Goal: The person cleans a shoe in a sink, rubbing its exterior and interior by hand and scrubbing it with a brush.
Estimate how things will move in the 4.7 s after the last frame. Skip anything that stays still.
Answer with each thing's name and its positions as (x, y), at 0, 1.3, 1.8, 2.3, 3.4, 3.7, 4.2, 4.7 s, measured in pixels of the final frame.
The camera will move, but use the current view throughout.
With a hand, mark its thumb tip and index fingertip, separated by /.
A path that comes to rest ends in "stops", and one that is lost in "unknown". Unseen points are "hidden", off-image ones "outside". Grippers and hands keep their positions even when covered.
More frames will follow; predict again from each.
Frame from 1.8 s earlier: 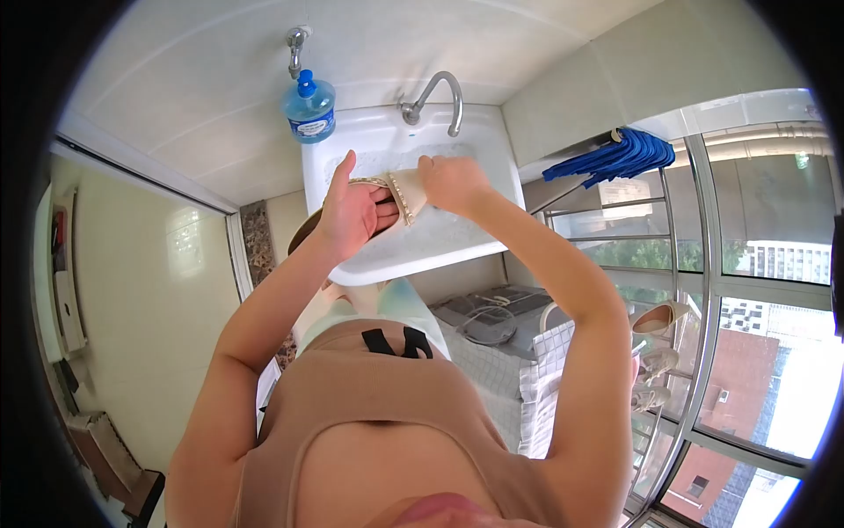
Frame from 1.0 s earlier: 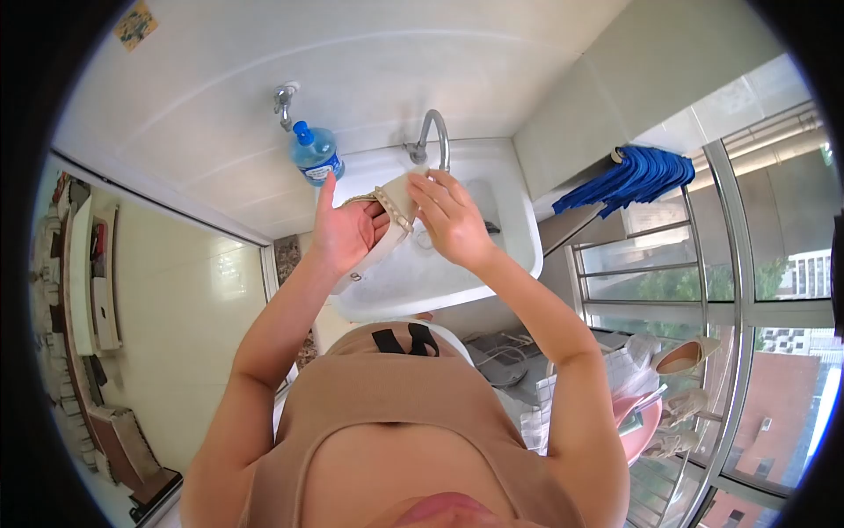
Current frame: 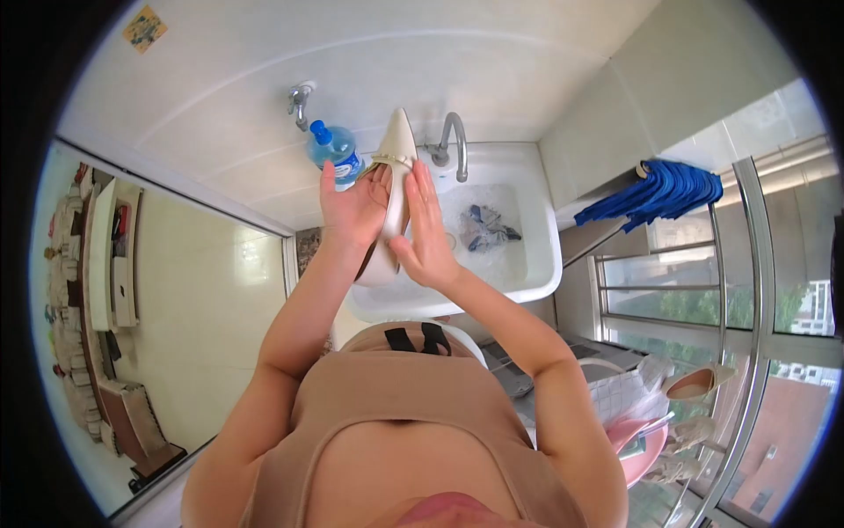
cream pointed shoe with studded straps: (392, 198) (403, 191) (376, 201) (370, 203) (419, 198) (404, 187) (399, 182) (432, 195)
left hand: (323, 162)/(384, 154) (344, 150)/(419, 156) (395, 184)/(429, 189) (431, 261)/(442, 265) (380, 195)/(392, 188) (395, 156)/(404, 155) (358, 141)/(416, 145) (412, 173)/(446, 177)
right hand: (394, 225)/(420, 168) (421, 172)/(422, 135) (448, 195)/(441, 172) (404, 239)/(363, 182) (447, 211)/(445, 188) (424, 218)/(430, 183) (421, 176)/(433, 133) (453, 127)/(448, 127)

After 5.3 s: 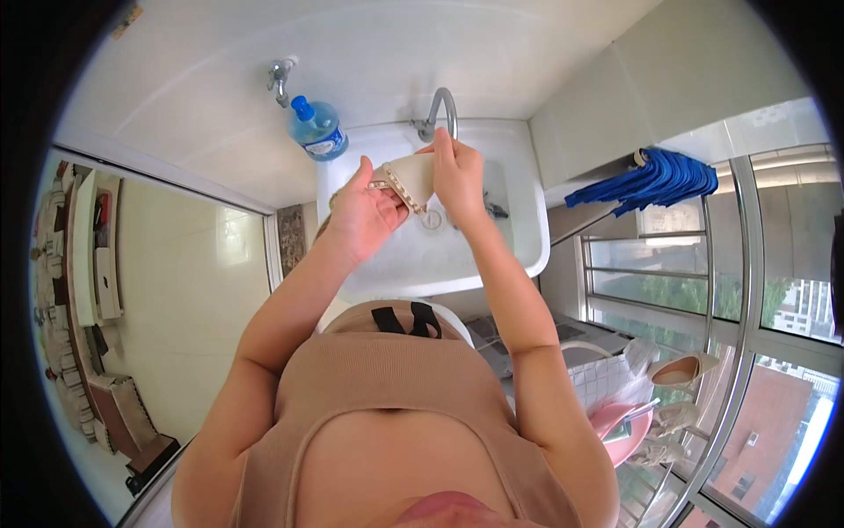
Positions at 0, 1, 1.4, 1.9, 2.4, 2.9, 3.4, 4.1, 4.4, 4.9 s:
cream pointed shoe with studded straps: (389, 191) (344, 231) (347, 234) (395, 232) (381, 238) (381, 236) (378, 237) (377, 235) (371, 220) (404, 203)
white scrub brush: hidden hidden (433, 211) (460, 204) (450, 209) (443, 204) (446, 203) (447, 193) (451, 200) (446, 179)
left hand: (363, 156)/(411, 169) (337, 212)/(356, 222) (366, 216)/(367, 227) (442, 233)/(431, 220) (431, 233)/(423, 228) (430, 235)/(420, 221) (424, 238)/(415, 225) (422, 234)/(412, 233) (397, 242)/(393, 235) (398, 195)/(415, 191)
right hand: (439, 131)/(427, 163) (390, 208)/(401, 197) (435, 198)/(437, 212) (460, 190)/(456, 203) (458, 188)/(453, 200) (447, 185)/(444, 197) (449, 184)/(448, 193) (451, 174)/(445, 186) (454, 180)/(455, 195) (439, 184)/(451, 188)

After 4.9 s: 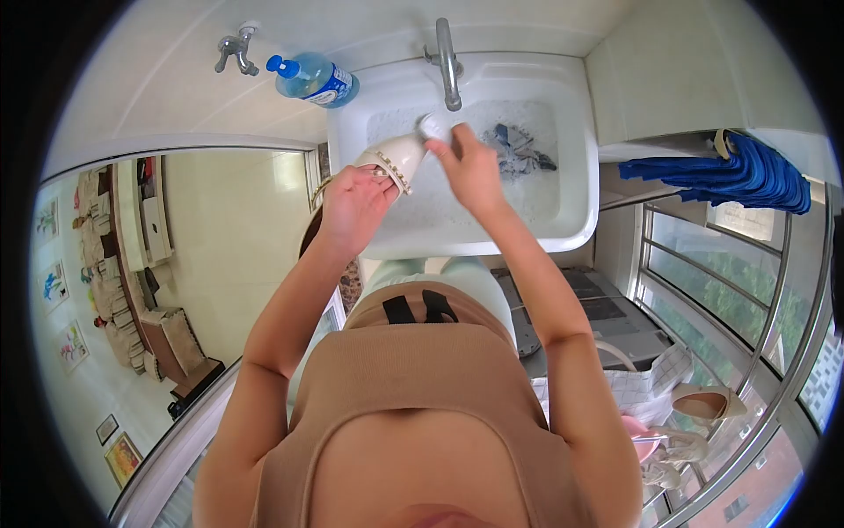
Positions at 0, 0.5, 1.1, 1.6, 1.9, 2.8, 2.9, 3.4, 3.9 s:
cream pointed shoe with studded straps: (372, 178) (362, 177) (372, 183) (375, 177) (371, 176) (365, 172) (372, 168) (370, 184) (300, 181)
white scrub brush: (442, 137) (420, 144) (432, 156) (436, 141) (428, 147) (451, 153) (460, 165) (407, 149) (427, 161)
left hand: (363, 170)/(387, 162) (311, 148)/(384, 144) (300, 141)/(371, 139) (296, 138)/(369, 137) (289, 137)/(371, 135) (291, 141)/(379, 140) (287, 140)/(374, 133) (301, 157)/(366, 141) (214, 158)/(279, 113)
right hand: (429, 146)/(450, 148) (406, 155)/(435, 156) (414, 167)/(437, 156) (414, 159)/(434, 155) (407, 157)/(436, 158) (437, 133)/(446, 160) (442, 136)/(441, 157) (376, 117)/(368, 146) (439, 132)/(438, 172)

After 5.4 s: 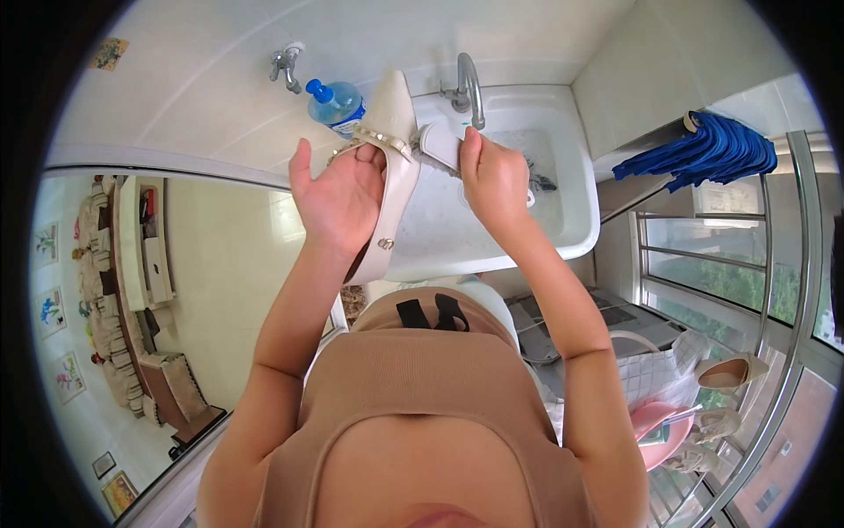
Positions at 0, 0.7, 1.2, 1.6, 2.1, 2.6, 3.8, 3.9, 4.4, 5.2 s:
cream pointed shoe with studded straps: (390, 176) (404, 177) (380, 159) (385, 154) (382, 153) (389, 159) (384, 160) (387, 164) (411, 172) (403, 163)
white scrub brush: (464, 158) (456, 143) (473, 165) (469, 154) (486, 157) (448, 144) (472, 170) (481, 161) (460, 119) (479, 130)
left hand: (295, 140)/(383, 120) (314, 137)/(399, 125) (288, 124)/(376, 106) (292, 119)/(377, 104) (287, 116)/(373, 97) (297, 119)/(379, 99) (295, 126)/(376, 108) (298, 128)/(377, 109) (321, 133)/(405, 121) (332, 137)/(413, 128)
right hand: (463, 132)/(468, 159) (457, 117)/(460, 145) (479, 137)/(480, 162) (473, 124)/(477, 148) (484, 140)/(485, 159) (453, 119)/(459, 147) (473, 138)/(477, 163) (485, 135)/(485, 163) (470, 95)/(464, 130) (450, 106)/(446, 107)

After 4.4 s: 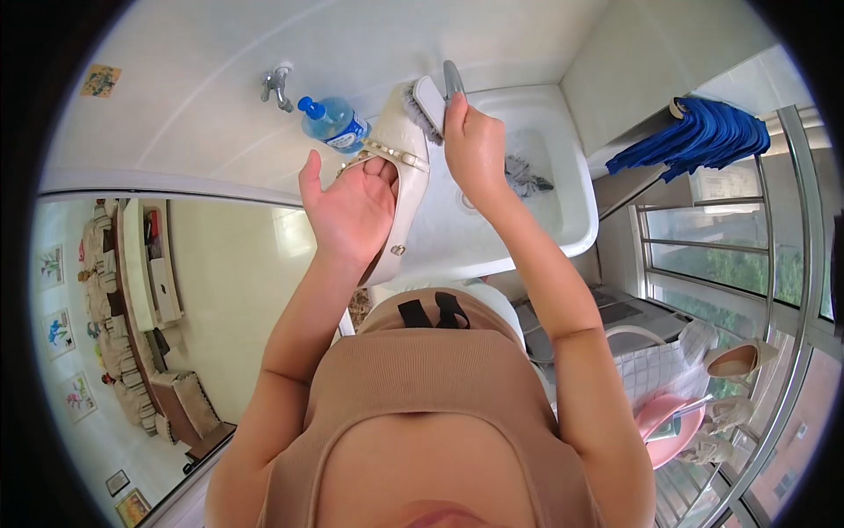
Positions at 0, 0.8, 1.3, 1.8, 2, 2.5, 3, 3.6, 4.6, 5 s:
cream pointed shoe with studded straps: (398, 182) (391, 174) (344, 217) (340, 217) (343, 222) (371, 194) (436, 186) (394, 183) (388, 169) (407, 177)
white scrub brush: (443, 127) (462, 135) (476, 156) (443, 166) (397, 186) (423, 158) (446, 156) (412, 158) (405, 143) (432, 138)
left hand: (309, 151)/(389, 133) (320, 154)/(398, 139) (412, 246)/(408, 189) (396, 219)/(385, 204) (400, 229)/(393, 219) (420, 260)/(421, 237) (439, 208)/(439, 197) (373, 157)/(370, 127) (368, 142)/(375, 109) (398, 189)/(412, 176)
right hand: (451, 102)/(448, 136) (432, 115)/(429, 116) (476, 137)/(470, 152) (431, 140)/(448, 165) (391, 161)/(414, 184) (404, 143)/(401, 158) (438, 163)/(427, 153) (392, 177)/(400, 132) (406, 148)/(409, 116) (429, 140)/(424, 117)

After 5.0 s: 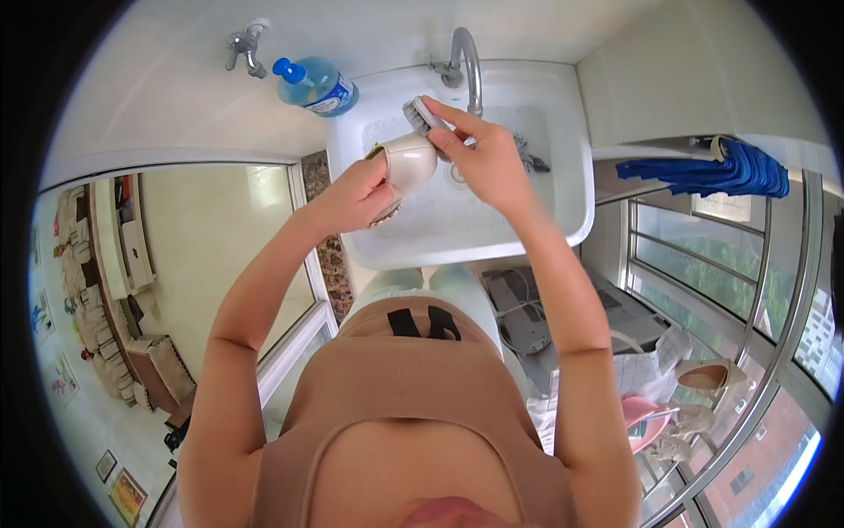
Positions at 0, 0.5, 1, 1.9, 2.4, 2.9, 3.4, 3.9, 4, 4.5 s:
cream pointed shoe with studded straps: (401, 172) (414, 190) (397, 188) (397, 158) (402, 165) (395, 173) (407, 186) (409, 186) (400, 190) (357, 202)
white scrub brush: (438, 132) (470, 189) (453, 206) (432, 169) (432, 168) (430, 158) (446, 136) (458, 137) (449, 142) (410, 175)
left hand: (389, 187)/(408, 171) (405, 228)/(425, 226) (393, 230)/(408, 220) (385, 164)/(397, 152) (397, 191)/(412, 177) (394, 204)/(396, 200) (400, 228)/(409, 225) (387, 242)/(393, 237) (381, 241)/(390, 237) (298, 181)/(362, 175)
right hand: (434, 135)/(430, 103) (447, 161)/(445, 165) (431, 208)/(417, 184) (434, 184)/(435, 148) (432, 177)/(435, 138) (430, 167)/(434, 130) (443, 143)/(452, 109) (427, 106)/(429, 102) (421, 111)/(411, 113) (389, 162)/(392, 144)

